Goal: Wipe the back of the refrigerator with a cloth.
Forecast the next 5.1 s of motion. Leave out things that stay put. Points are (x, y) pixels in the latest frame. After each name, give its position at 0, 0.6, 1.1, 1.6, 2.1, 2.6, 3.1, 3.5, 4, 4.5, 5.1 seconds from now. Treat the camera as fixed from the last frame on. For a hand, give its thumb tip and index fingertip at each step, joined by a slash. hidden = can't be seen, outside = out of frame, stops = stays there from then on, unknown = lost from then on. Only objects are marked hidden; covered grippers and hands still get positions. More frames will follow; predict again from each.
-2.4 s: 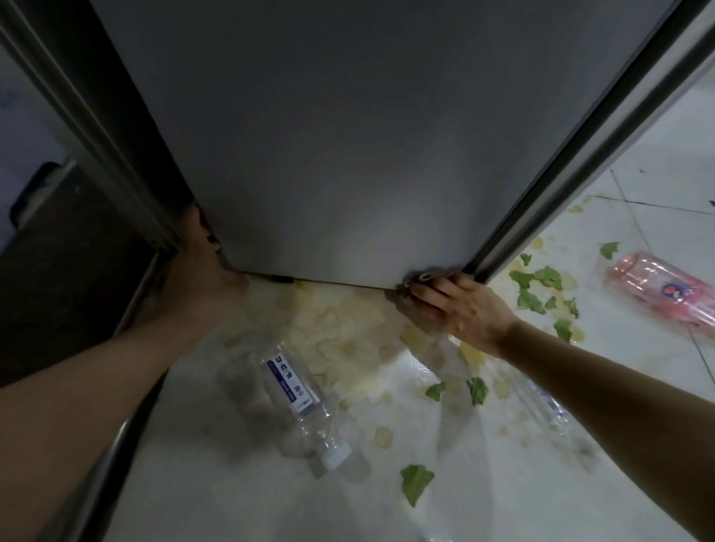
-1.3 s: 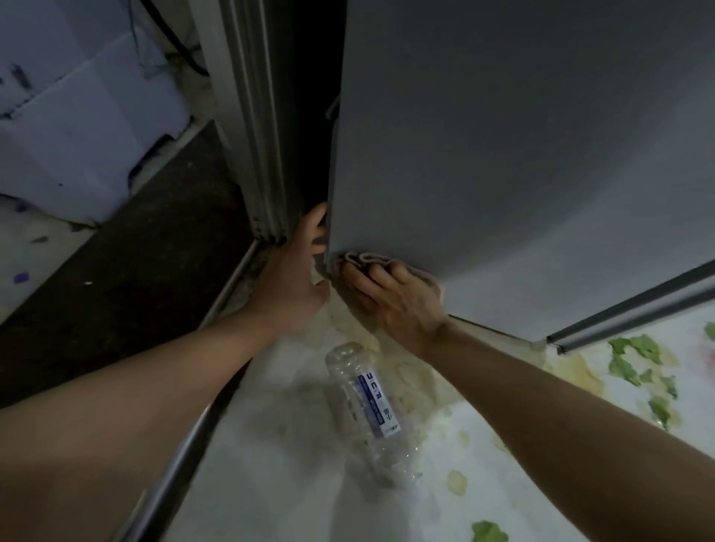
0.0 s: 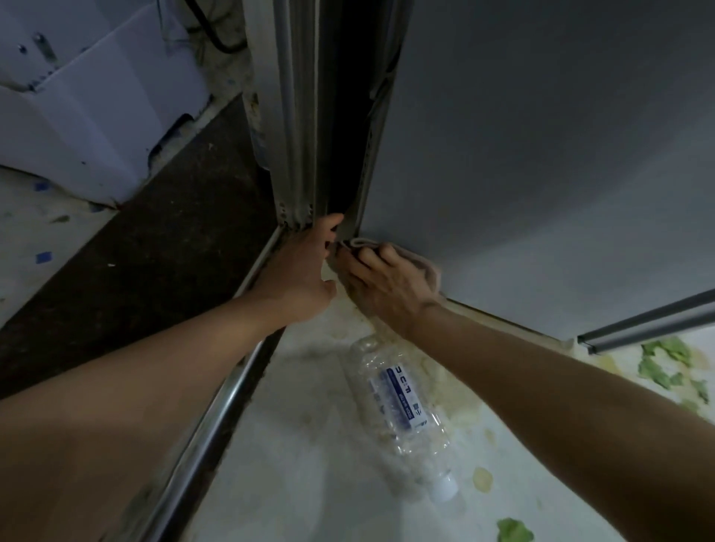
brown cloth: (393, 257) (558, 328) (526, 309) (615, 339) (679, 375) (593, 355) outside outside hidden hidden hidden
left hand: (337, 284)/(342, 211) (375, 296)/(363, 204) (418, 313)/(461, 278) (493, 310)/(554, 282) (603, 313)/(606, 292) (571, 295)/(621, 281) outside outside unknown
right hand: (365, 283)/(330, 262) (557, 362)/(512, 331) (505, 337)/(456, 319) (614, 382)/(577, 359) (670, 379)/(694, 358) (594, 349)/(623, 342) outside outside unknown

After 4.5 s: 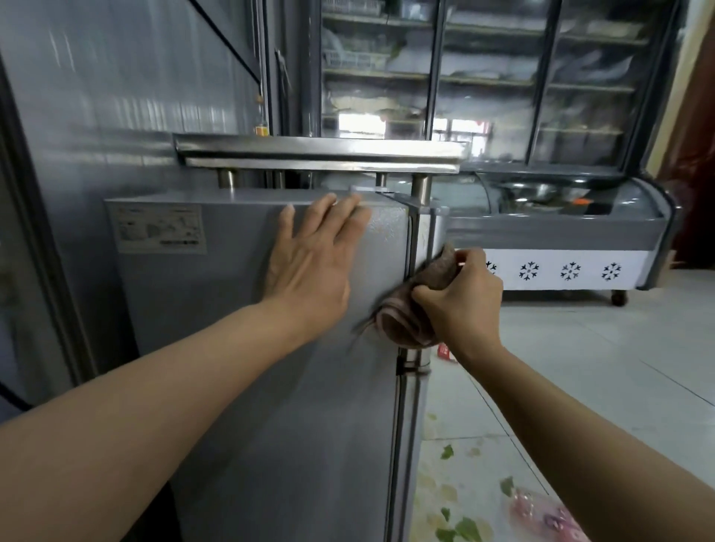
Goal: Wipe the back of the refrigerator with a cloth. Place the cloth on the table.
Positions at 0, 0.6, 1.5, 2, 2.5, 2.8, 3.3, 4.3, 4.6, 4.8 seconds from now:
brown cloth: (411, 308) (413, 250) (418, 165) outside (420, 26) (407, 87) (416, 46) hidden hidden hidden
left hand: (343, 272)/(365, 197) (350, 230)/(358, 199) (360, 203)/(357, 205) (307, 36)/(305, 52) (370, 39)/(360, 42) (382, 68)/(369, 67) (353, 52)/(335, 57) outside outside outside
right hand: (419, 287)/(447, 262) (427, 217)/(427, 195) (443, 187)/(427, 178) (462, 32)/(442, 27) (443, 40)/(429, 37) (413, 95)/(414, 93) (405, 75)/(393, 74) (435, 521)/(376, 422) outside outside

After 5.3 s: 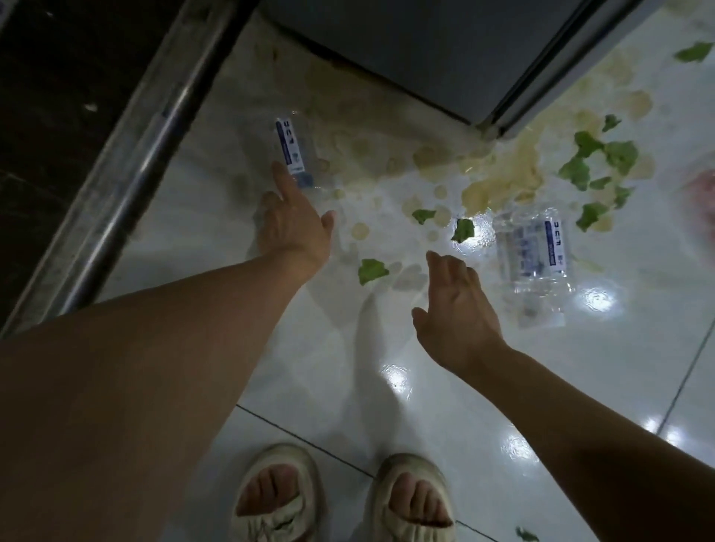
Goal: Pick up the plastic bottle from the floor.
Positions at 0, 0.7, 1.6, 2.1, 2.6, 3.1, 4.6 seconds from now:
clear plastic bottle with blue label: (294, 156) (448, 204) hidden hidden hidden hidden outside
clear plastic bottle with blue label: (536, 262) (533, 248) hidden hidden hidden hidden outside
left hand: (329, 211)/(274, 164) (408, 258)/(404, 196) outside unknown
right hand: (413, 304)/(430, 245) (524, 286)/(588, 249) unknown

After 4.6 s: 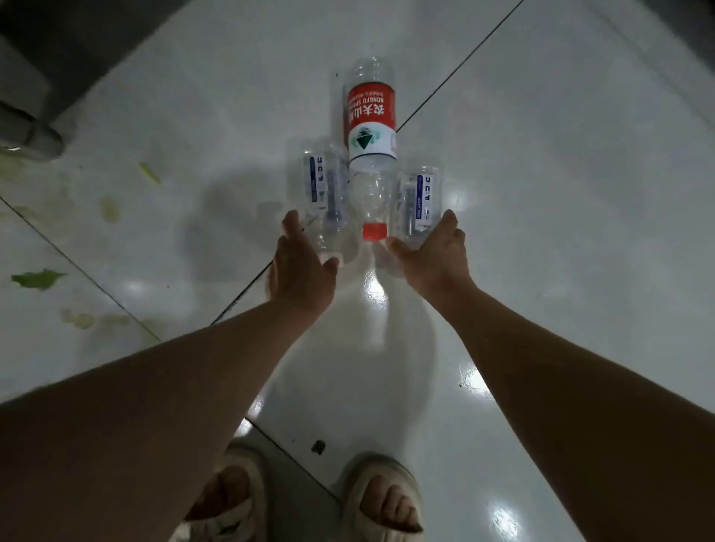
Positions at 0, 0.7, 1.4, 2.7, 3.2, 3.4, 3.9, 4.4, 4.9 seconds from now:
clear plastic bottle with blue label: (418, 206) (419, 216) (419, 216) (419, 216) (419, 216) (419, 216) (420, 206) (476, 210) hidden
pink plastic bottle: (8, 511) (8, 511) (8, 511) outside (118, 346) (210, 276) (274, 211) (264, 168) hidden
left hand: (333, 256)/(295, 209) outside outside outside (155, 413)/(45, 364) (255, 316)/(156, 296) (305, 245)/(246, 223) (296, 231)/(209, 176) unknown
right hand: (388, 239)/(442, 215) (214, 429)/(273, 274) outside outside/(114, 486) (405, 382)/(450, 294) (427, 311)/(469, 255) (393, 238)/(446, 205) (455, 267)/(524, 211) unknown

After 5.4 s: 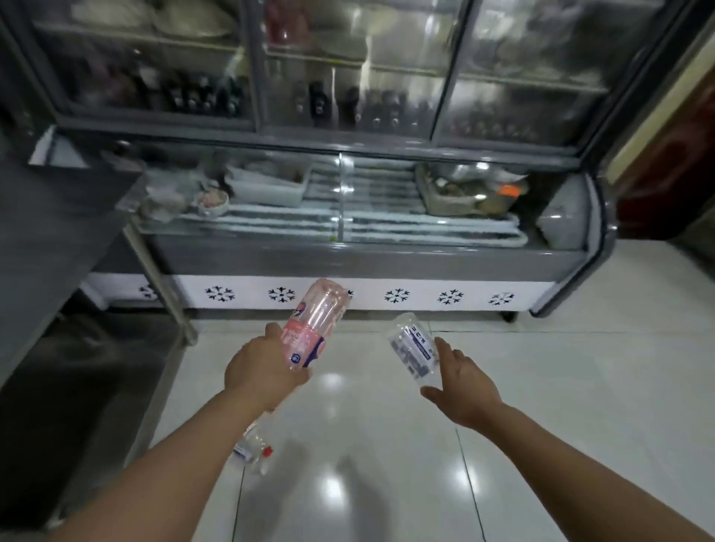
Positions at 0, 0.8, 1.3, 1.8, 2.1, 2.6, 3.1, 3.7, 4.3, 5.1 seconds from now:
clear plastic bottle with blue label: (414, 349) outside outside outside outside outside outside outside outside outside
pink plastic bottle: (308, 333) outside outside outside outside outside outside outside outside (703, 161)
left hand: (313, 368)/(283, 339) outside outside outside outside outside outside outside outside outside/(706, 164)
right hand: (419, 384)/(438, 334) outside outside outside outside outside outside outside outside outside/(704, 138)

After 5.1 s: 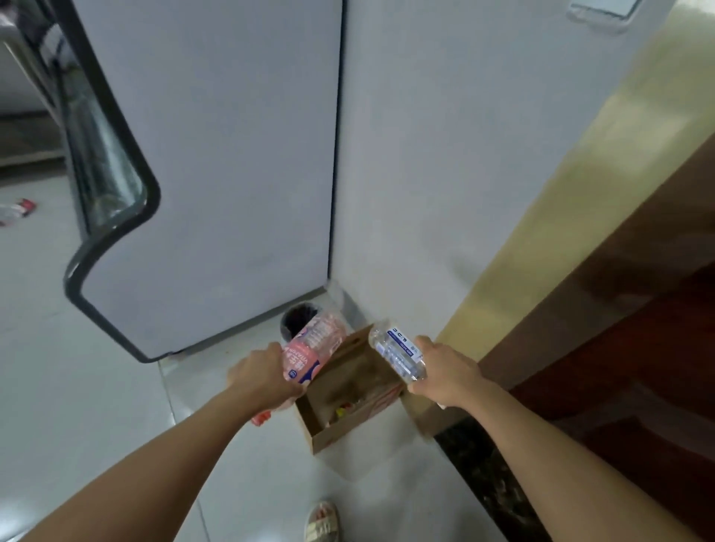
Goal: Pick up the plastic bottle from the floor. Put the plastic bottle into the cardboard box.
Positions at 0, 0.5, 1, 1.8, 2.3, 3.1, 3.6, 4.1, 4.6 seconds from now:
clear plastic bottle with blue label: (399, 353) (380, 317) (374, 332) (362, 367) (355, 370) (355, 370) hidden hidden hidden
pink plastic bottle: (306, 355) (324, 339) (337, 359) (339, 379) (335, 380) (335, 380) hidden hidden hidden
left hand: (307, 384)/(281, 353) (333, 357)/(305, 346) (349, 368)/(324, 370) (348, 386)/(330, 390) (343, 376)/(335, 373) (278, 305)/(265, 293) (205, 315)/(170, 299) outside outside
right hand: (407, 382)/(417, 349) (390, 342)/(392, 316) (380, 351)/(381, 337) (366, 381)/(369, 367) (366, 377)/(360, 365) (327, 292)/(315, 271) (273, 281)/(248, 258) outside outside

